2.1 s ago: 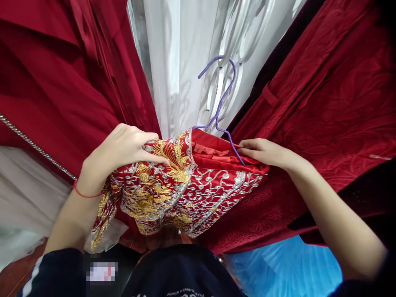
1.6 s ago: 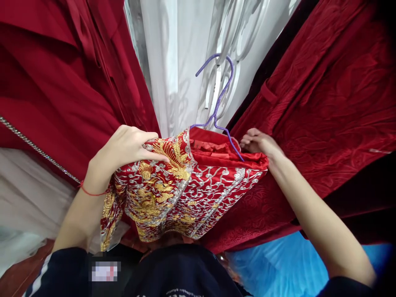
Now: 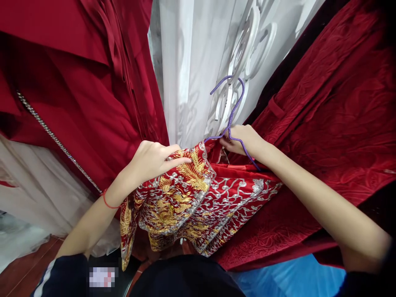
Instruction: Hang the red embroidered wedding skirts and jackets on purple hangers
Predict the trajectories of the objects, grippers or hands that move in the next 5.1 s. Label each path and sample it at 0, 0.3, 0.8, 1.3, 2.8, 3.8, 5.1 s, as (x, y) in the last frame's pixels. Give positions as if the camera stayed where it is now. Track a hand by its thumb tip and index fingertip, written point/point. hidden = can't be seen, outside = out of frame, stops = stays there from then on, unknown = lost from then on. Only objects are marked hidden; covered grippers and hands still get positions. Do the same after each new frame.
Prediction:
red and gold embroidered jacket: (168, 191) (171, 188) (179, 186) (177, 194) (172, 189) (172, 181) (169, 197)
left hand: (190, 161)/(173, 157) (196, 145)/(187, 142) (217, 151)/(215, 149) (224, 150)/(222, 153) (201, 158)/(176, 157) (195, 153)/(172, 154) (197, 168)/(172, 158)
right hand: (218, 142)/(218, 144) (225, 139)/(222, 141) (238, 136)/(236, 141) (236, 134)/(237, 140) (261, 141)/(264, 140) (289, 167)/(281, 161) (282, 215)/(283, 219)

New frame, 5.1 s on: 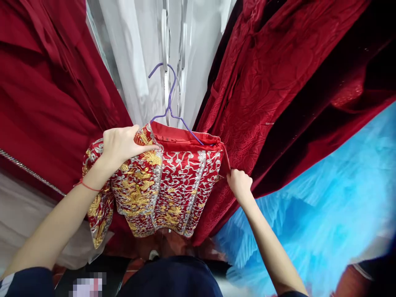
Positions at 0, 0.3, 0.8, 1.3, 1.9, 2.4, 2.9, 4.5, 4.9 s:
red and gold embroidered jacket: (139, 177) (141, 183) (146, 184) (172, 178) (176, 169) (184, 165) (193, 166) (183, 158) (174, 163)
left hand: (158, 145)/(134, 141) (159, 146)/(133, 142) (156, 145)/(134, 140) (164, 144)/(139, 141) (167, 156)/(147, 138) (190, 169)/(183, 154) (195, 171)/(188, 154) unknown
right hand: (229, 172)/(232, 175) (235, 178)/(234, 178) (268, 179)/(262, 175) (355, 172)/(348, 172) (238, 211)/(238, 206) (266, 220)/(259, 223) (256, 252)/(258, 265) (192, 173)/(194, 181) (191, 184)/(195, 177)

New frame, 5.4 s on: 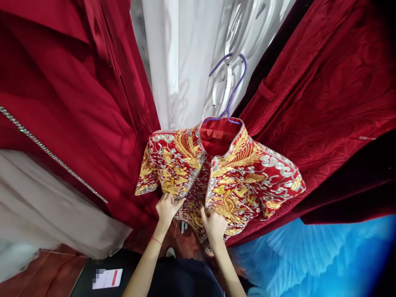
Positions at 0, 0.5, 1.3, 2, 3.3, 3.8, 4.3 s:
left hand: (182, 196)/(174, 202) (181, 194)/(174, 198) (184, 212)/(182, 212) (182, 218)/(182, 215) (183, 229)/(184, 225) (188, 227)/(187, 222) (194, 225)/(193, 224)
right hand: (204, 206)/(207, 216) (196, 203)/(197, 211) (199, 209)/(199, 219) (194, 215)/(192, 216) (187, 231)/(191, 238) (192, 224)/(193, 237) (197, 226)/(198, 236)

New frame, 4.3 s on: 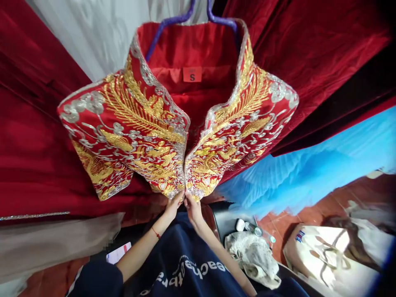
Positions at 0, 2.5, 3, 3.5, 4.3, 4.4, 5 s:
left hand: (184, 191)/(182, 190) (176, 184)/(178, 186) (181, 186)/(179, 187) (150, 191)/(149, 190) (27, 117)/(36, 142) (39, 108)/(3, 95) (72, 80)/(62, 86)
right hand: (186, 192)/(190, 199) (188, 144)/(176, 150) (189, 134)/(178, 139) (280, 133)/(282, 130) (290, 107)/(289, 108) (267, 105)/(289, 78) (258, 73)/(255, 81)

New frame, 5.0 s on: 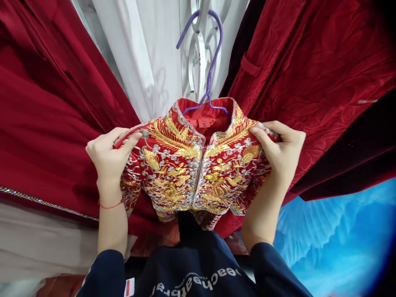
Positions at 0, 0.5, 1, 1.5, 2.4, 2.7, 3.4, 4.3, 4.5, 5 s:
red and gold embroidered jacket: (199, 165) (201, 166) (200, 171) (205, 177) (203, 179) (205, 183) (197, 179) (208, 181) (217, 183) (233, 185)
left hand: (139, 134)/(132, 135) (150, 144)/(141, 136) (139, 185)/(135, 181) (185, 215)/(190, 207) (194, 204)/(197, 193) (201, 156)/(198, 154) (201, 151)/(194, 154) (180, 162)/(159, 147) (169, 151)/(158, 141) (119, 100)/(117, 98)
right hand: (252, 128)/(254, 131) (260, 147)/(271, 141) (266, 197)/(274, 200) (209, 176)/(205, 167) (203, 177)/(198, 172) (204, 176)/(199, 172) (191, 227)/(192, 230) (256, 171)/(297, 158) (264, 163)/(280, 149) (289, 157)/(276, 158)

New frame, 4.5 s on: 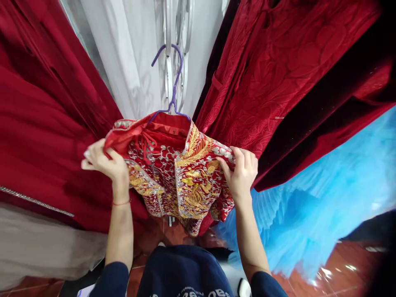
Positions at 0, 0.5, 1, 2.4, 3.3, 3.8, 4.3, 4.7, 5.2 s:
red and gold embroidered jacket: (184, 172) (198, 174) (214, 187) (188, 247) outside hidden outside outside outside
left hand: (146, 144)/(137, 135) (103, 96)/(101, 94) (133, 122)/(131, 128) (196, 257)/(178, 245) outside unknown
right hand: (220, 157)/(231, 147) (234, 152)/(229, 153) (248, 154)/(245, 160) (192, 247)/(195, 251) outside/(145, 289) unknown

